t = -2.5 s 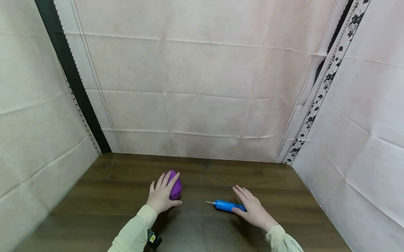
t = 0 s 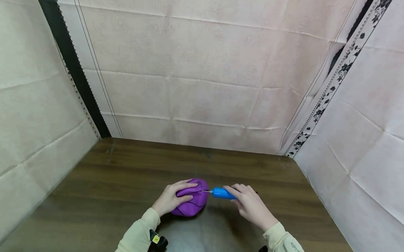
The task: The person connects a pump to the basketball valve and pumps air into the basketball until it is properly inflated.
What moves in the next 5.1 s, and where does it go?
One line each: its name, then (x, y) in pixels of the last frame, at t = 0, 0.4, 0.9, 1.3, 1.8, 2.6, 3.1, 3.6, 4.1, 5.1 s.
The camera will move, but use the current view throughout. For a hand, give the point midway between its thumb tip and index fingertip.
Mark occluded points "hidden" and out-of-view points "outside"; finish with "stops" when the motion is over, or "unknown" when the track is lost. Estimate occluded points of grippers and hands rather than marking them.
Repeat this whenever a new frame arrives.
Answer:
blue hand pump: (228, 194) (227, 191) (220, 194) (214, 192) (209, 190) (205, 192) (213, 198) (218, 199) (221, 198) (225, 197)
left hand: (194, 191) (195, 193) (194, 197) (191, 199) (189, 199) (190, 202) (194, 187) (191, 188) (194, 188) (201, 195)
right hand: (226, 193) (229, 192) (219, 196) (211, 196) (206, 195) (201, 200) (208, 199) (212, 200) (216, 198) (220, 196)

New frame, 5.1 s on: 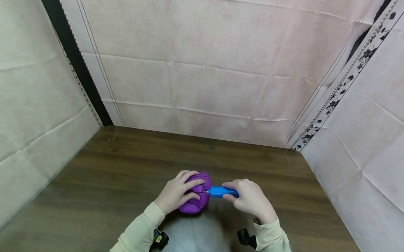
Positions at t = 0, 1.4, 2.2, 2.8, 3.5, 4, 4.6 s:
purple deflated basketball: (195, 193) (197, 191) (195, 186) (198, 192) (188, 185) (183, 177) (183, 176)
blue hand pump: (227, 193) (224, 196) (222, 195) (222, 200) (222, 189) (215, 183) (213, 183)
left hand: (201, 189) (203, 191) (203, 188) (205, 199) (193, 184) (191, 175) (192, 179)
right hand: (221, 192) (221, 200) (220, 198) (219, 203) (216, 188) (214, 188) (211, 187)

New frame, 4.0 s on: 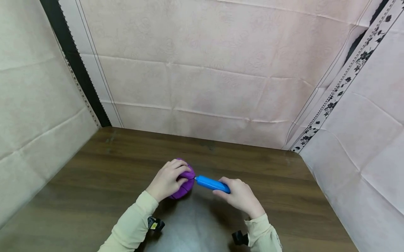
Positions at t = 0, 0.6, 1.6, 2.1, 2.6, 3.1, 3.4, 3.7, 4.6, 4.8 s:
purple deflated basketball: (181, 179) (181, 178) (179, 179) (177, 180) (178, 183) (176, 185) (174, 185) (177, 185) (165, 182) (165, 182)
blue hand pump: (214, 185) (212, 185) (205, 184) (200, 177) (212, 180) (208, 181) (205, 181) (208, 185) (197, 176) (197, 177)
left hand: (189, 177) (191, 180) (187, 177) (184, 163) (223, 182) (215, 182) (215, 183) (218, 187) (205, 177) (207, 179)
right hand: (213, 190) (211, 189) (204, 189) (202, 185) (226, 175) (245, 172) (227, 177) (219, 179) (241, 183) (226, 183)

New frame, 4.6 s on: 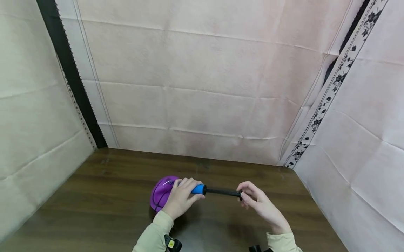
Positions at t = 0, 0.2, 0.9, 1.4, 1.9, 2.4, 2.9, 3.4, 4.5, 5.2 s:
right hand: (237, 193) (224, 194) (222, 192) (240, 192) (218, 192) (214, 194) (238, 188) (220, 193) (238, 192) (214, 191)

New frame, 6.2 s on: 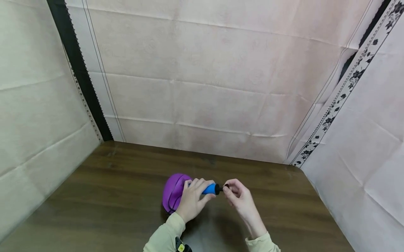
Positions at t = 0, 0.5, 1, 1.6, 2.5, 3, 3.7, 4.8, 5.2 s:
purple deflated basketball: (177, 193) (179, 193) (174, 193) (176, 193) (174, 193) (174, 192) (169, 190) (167, 192) (171, 193)
right hand: (223, 187) (227, 186) (244, 184) (217, 188) (241, 182) (221, 189) (241, 188) (241, 194) (228, 195)

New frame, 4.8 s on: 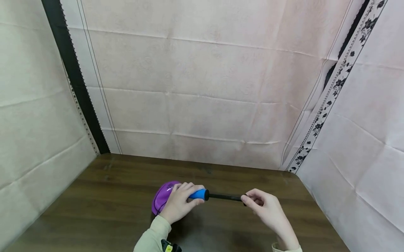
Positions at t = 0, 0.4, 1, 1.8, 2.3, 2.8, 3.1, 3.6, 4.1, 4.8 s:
blue hand pump: (197, 193) (200, 196) (204, 199) (198, 195) (203, 196) (198, 191) (198, 192) (203, 194) (197, 190) (202, 194)
left hand: (205, 195) (209, 198) (213, 200) (207, 196) (212, 197) (205, 192) (206, 192) (211, 195) (204, 191) (209, 195)
right hand: (239, 198) (226, 200) (224, 198) (226, 196) (218, 195) (243, 186) (227, 189) (222, 192) (237, 191) (233, 196)

